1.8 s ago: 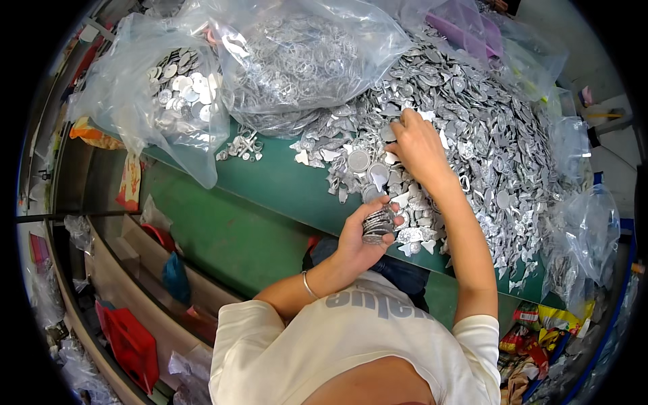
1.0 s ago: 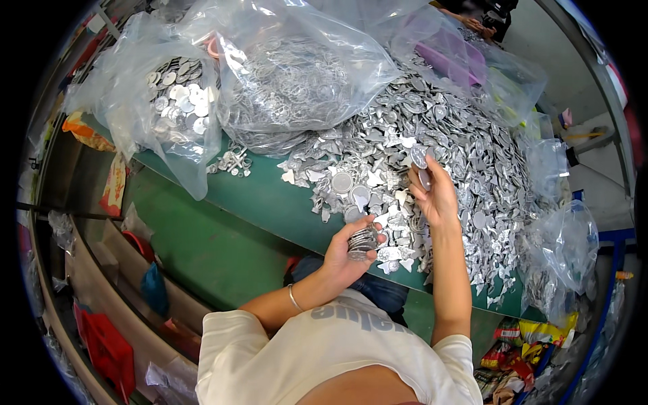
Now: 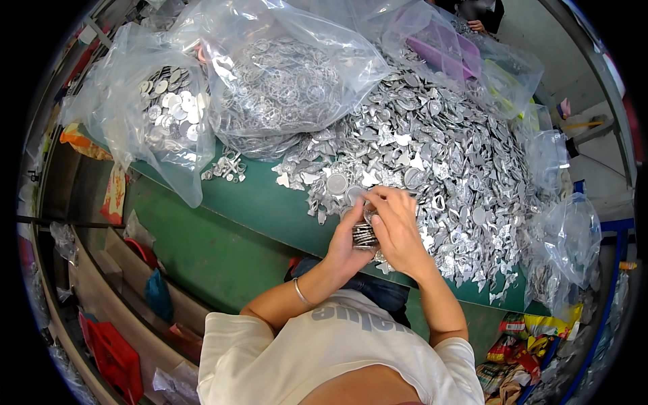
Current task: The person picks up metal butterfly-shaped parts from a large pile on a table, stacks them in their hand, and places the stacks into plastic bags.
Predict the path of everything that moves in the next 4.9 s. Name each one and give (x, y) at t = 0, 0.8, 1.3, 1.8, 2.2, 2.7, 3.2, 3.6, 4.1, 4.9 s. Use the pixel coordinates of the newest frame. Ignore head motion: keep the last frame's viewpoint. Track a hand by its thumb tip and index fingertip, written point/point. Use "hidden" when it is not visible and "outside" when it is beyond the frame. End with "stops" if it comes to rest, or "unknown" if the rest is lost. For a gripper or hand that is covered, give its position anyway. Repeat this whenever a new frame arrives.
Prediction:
stack of round metal discs: (363, 235) (368, 236) (369, 231) (342, 229) (156, 115) hidden hidden hidden hidden hidden
stack of round metal discs: hidden hidden hidden hidden hidden hidden hidden hidden (374, 198) (322, 194)
left hand: (360, 203)/(377, 204) (365, 203)/(370, 212) (367, 199)/(379, 194) (335, 202)/(342, 202) (135, 111)/(141, 100) (157, 84)/(158, 77) (412, 197)/(429, 171) (394, 189)/(406, 170) (377, 202)/(384, 189) (337, 200)/(332, 186)
right hand: (379, 215)/(370, 198) (433, 158)/(432, 154) (404, 236)/(396, 231) (396, 239)/(391, 233) (386, 246)/(378, 245) (413, 249)/(407, 245) (455, 213)/(469, 204) (455, 214)/(465, 209) (454, 216)/(466, 218) (477, 219)/(488, 216)

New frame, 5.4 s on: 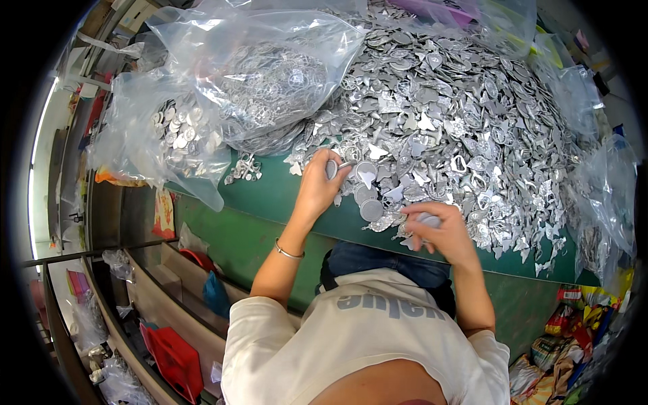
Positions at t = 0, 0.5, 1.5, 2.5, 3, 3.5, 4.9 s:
stack of round metal discs: (332, 169) (329, 186) (336, 169) (338, 195) (394, 207) hidden (431, 212)
left hand: (346, 169)/(335, 162) (327, 175)/(337, 164) (356, 164)/(348, 161) (335, 178)/(344, 176) (396, 188)/(413, 187) (420, 193)/(438, 198) (443, 206)/(450, 183)
right hand: (409, 228)/(406, 213) (378, 213)/(388, 201) (382, 180)/(386, 176) (380, 191)/(388, 196) (409, 203)/(414, 197) (422, 201)/(431, 195) (515, 135)/(535, 117)

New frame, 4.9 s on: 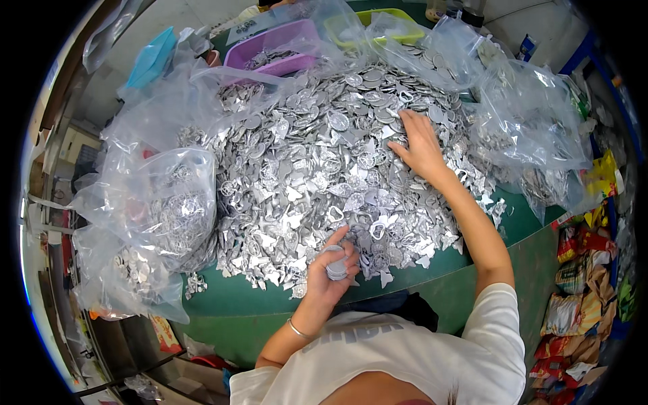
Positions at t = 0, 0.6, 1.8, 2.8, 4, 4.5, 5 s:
stack of round metal discs: (335, 263) (347, 247) (332, 118) (373, 199) (395, 189) (425, 63) hidden
left hand: (340, 255)/(345, 228) (351, 229)/(359, 215) (335, 120)/(334, 107) (363, 169)/(380, 169) (368, 219)/(363, 194) (336, 232)/(353, 217) (344, 125)/(334, 108)
right hand: (394, 142)/(404, 112) (402, 129)/(406, 125) (403, 114)/(406, 116) (385, 182)/(374, 156) (403, 166)/(397, 169) (421, 51)/(421, 52) (389, 114)/(388, 103)

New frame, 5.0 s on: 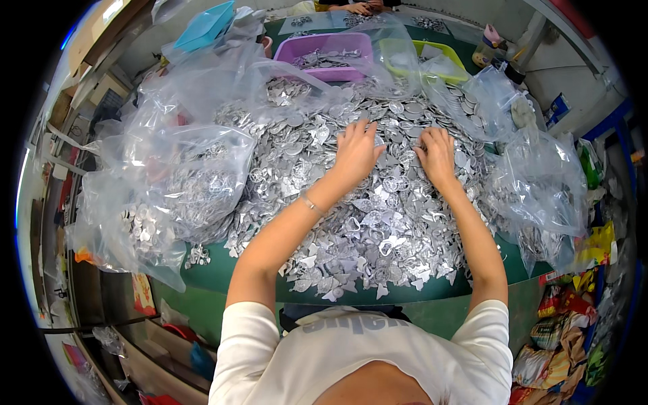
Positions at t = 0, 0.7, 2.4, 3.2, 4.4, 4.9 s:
stack of oval metal medallions: hidden hidden hidden hidden (426, 218) (462, 202)
left hand: (378, 146)/(374, 129) (373, 144)/(378, 137) (354, 165)/(369, 157) (369, 205)/(382, 198) (381, 207)/(387, 210) (364, 203)/(364, 188)
right hand: (419, 147)/(421, 136) (415, 159)/(417, 153) (412, 161)/(419, 155) (410, 163)/(419, 159) (434, 200)/(430, 200) (469, 170)/(463, 170)

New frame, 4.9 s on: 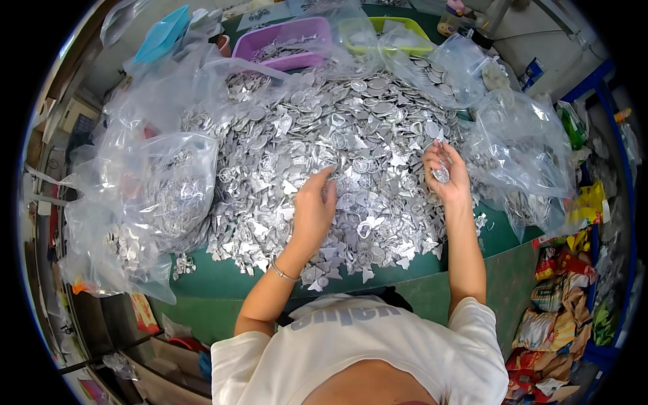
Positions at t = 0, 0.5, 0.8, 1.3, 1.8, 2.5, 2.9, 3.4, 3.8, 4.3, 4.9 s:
stack of oval metal medallions: (440, 173) hidden hidden hidden (418, 132) (379, 229) (367, 262) (349, 277) (345, 287) (345, 292) (346, 286)
left hand: (336, 187)/(334, 172) (329, 185)/(334, 170) (341, 150)/(333, 136) (370, 124)/(369, 109) (369, 133)/(370, 123) (374, 223)/(399, 227) (366, 237)/(380, 246) (348, 255)/(359, 251) (348, 271)/(360, 257) (344, 272)/(359, 267) (338, 259)/(365, 253)
right hand: (444, 140)/(437, 141) (431, 125)/(444, 131) (428, 127)/(444, 134) (414, 115)/(414, 111) (421, 132)/(418, 131) (373, 236)/(380, 209) (421, 200)/(424, 191) (399, 227)/(400, 209) (398, 231)/(398, 215) (385, 255)/(391, 243) (362, 262)/(362, 257)

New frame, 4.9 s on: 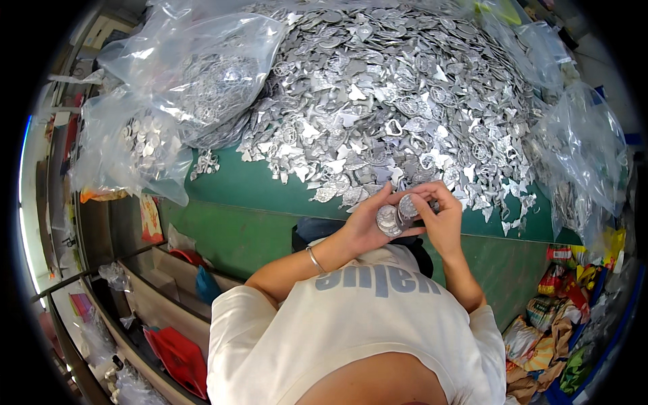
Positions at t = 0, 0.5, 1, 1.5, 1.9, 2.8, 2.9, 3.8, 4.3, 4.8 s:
stack of oval metal medallions: (391, 219) (356, 208) (324, 213) (299, 207) (289, 184) (279, 198) (280, 197) hidden hidden hidden
left hand: (391, 185)/(419, 188) (364, 201)/(370, 194) (321, 190)/(327, 184) (293, 188)/(298, 176) (286, 170)/(287, 161) (280, 184)/(280, 177) (282, 182)/(281, 177) (117, 131)/(120, 128) (175, 157)/(167, 144) (328, 201)/(325, 185)
right hand: (414, 197)/(416, 191) (377, 178)/(372, 159) (396, 173)/(380, 161) (349, 139)/(346, 111) (348, 156)/(341, 135) (358, 42)/(371, 12) (363, 43)/(369, 14) (382, 178)/(380, 168) (386, 205)/(386, 195) (356, 203)/(363, 185)

